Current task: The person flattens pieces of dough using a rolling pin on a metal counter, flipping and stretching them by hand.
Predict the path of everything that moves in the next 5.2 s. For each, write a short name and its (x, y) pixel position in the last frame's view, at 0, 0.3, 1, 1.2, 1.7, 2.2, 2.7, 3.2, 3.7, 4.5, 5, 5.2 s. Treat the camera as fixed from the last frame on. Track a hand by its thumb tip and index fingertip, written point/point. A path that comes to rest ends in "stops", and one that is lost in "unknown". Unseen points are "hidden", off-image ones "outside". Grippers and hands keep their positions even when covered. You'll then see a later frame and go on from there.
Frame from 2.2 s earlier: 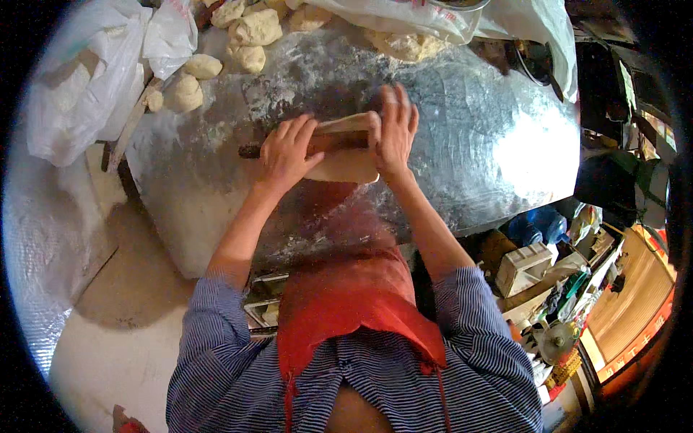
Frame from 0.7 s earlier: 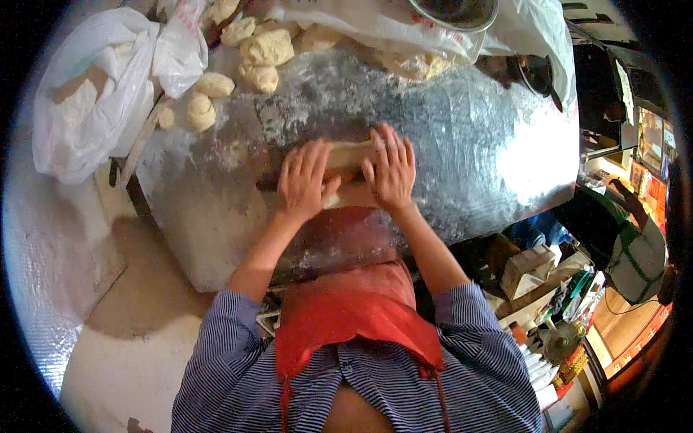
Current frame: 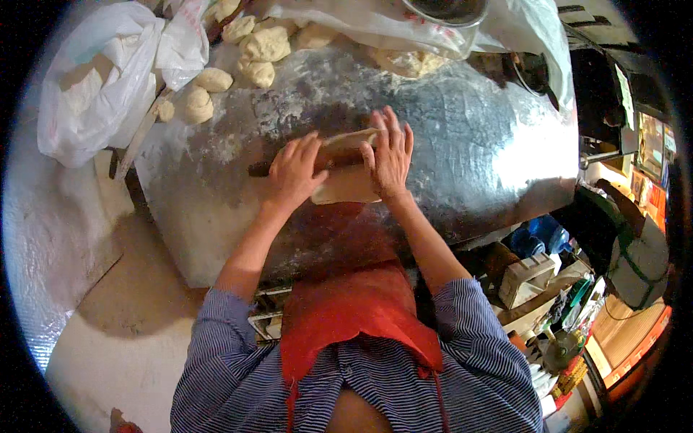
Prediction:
wooden rolling pin: (316, 162) (351, 97) (253, 190) (257, 192) (249, 178) (231, 185) (280, 188) (289, 213) (275, 165) (270, 135) (288, 126) (282, 181)
square sheet of dough: (346, 168) (370, 150) (481, 133) stops
piece of pale dough: (316, 36) (316, 36) (316, 36) (315, 31) (292, 159) (310, 179) (298, 177) (307, 159) (300, 169) (299, 158) (300, 155) (304, 150)
left hand: (325, 170)/(317, 137) (346, 132)/(330, 107) (255, 197)/(241, 187) (258, 200)/(245, 188) (253, 183)/(238, 167) (238, 186)/(224, 172) (290, 173)/(277, 144) (291, 226)/(283, 204) (277, 136)/(262, 110) (274, 99)/(263, 74) (281, 114)/(273, 87) (278, 182)/(283, 159)
right hand: (361, 139)/(377, 112) (407, 149)/(412, 137) (347, 94)/(343, 70) (325, 46)/(323, 29) (311, 161)/(304, 142) (271, 155)/(286, 120) (315, 153)/(333, 122) (309, 164)/(322, 153) (313, 118)/(333, 92) (318, 83)/(334, 55) (312, 107)/(325, 76) (310, 222)/(303, 195)

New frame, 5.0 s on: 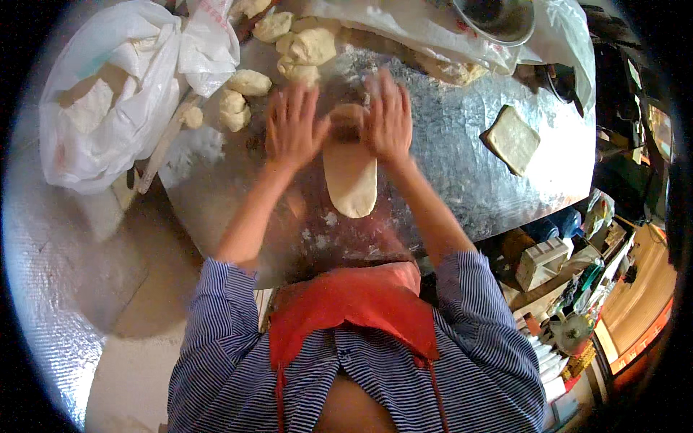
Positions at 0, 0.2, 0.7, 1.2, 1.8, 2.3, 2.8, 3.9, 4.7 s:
wooden rolling pin: (334, 130) (326, 184) (404, 99) (267, 183) (252, 185) (240, 172) (247, 169) stops
piece of pale dough: (350, 161) (349, 153) (403, 162) (461, 171) stops
piece of pale dough: (310, 45) (310, 45) (310, 45) (310, 45) (325, 138) (351, 177) stops
left hand: (324, 117)/(314, 90) (321, 185)/(325, 162) (404, 119)/(396, 98) (271, 189)/(257, 175) (255, 192)/(238, 180) (242, 177)/(228, 166) (249, 173)/(235, 161) (246, 167)/(234, 159) (249, 172)/(237, 161)
right hand: (357, 110)/(371, 79) (357, 224)/(351, 199) (411, 221)/(409, 210) (369, 119)/(364, 89) (314, 139)/(319, 127) (373, 190)/(394, 170) (391, 208)/(406, 192) (390, 205)/(404, 188) (393, 213)/(409, 198)

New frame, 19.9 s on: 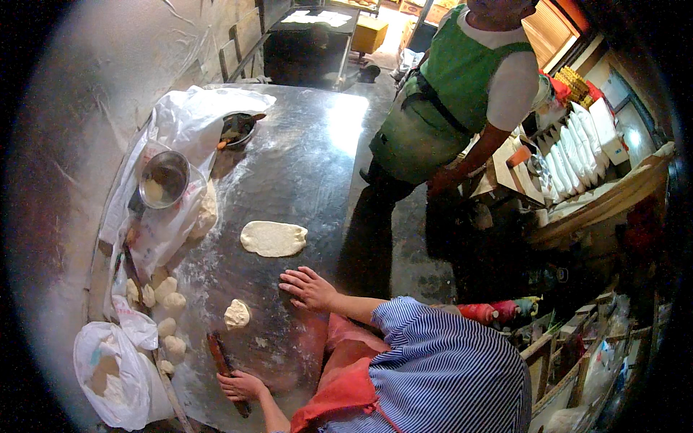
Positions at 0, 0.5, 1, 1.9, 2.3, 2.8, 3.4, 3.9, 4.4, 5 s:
wooden rolling pin: (226, 375) (225, 373) (225, 374) (229, 374) (230, 372) (236, 374) (236, 372) (242, 328) (263, 339) (246, 335)
piece of pale dough: (237, 314) (237, 314) (237, 314) (237, 314) (237, 314) (239, 320) (253, 304) (250, 312) (255, 313) (251, 319)
left hand: (230, 375)/(216, 376) (229, 374)/(215, 375) (230, 374)/(216, 375) (233, 374)/(220, 374) (235, 372)/(220, 374) (242, 373)/(226, 375) (241, 369)/(226, 372) (234, 313)/(214, 308) (274, 338)/(252, 333) (239, 328)/(219, 325)

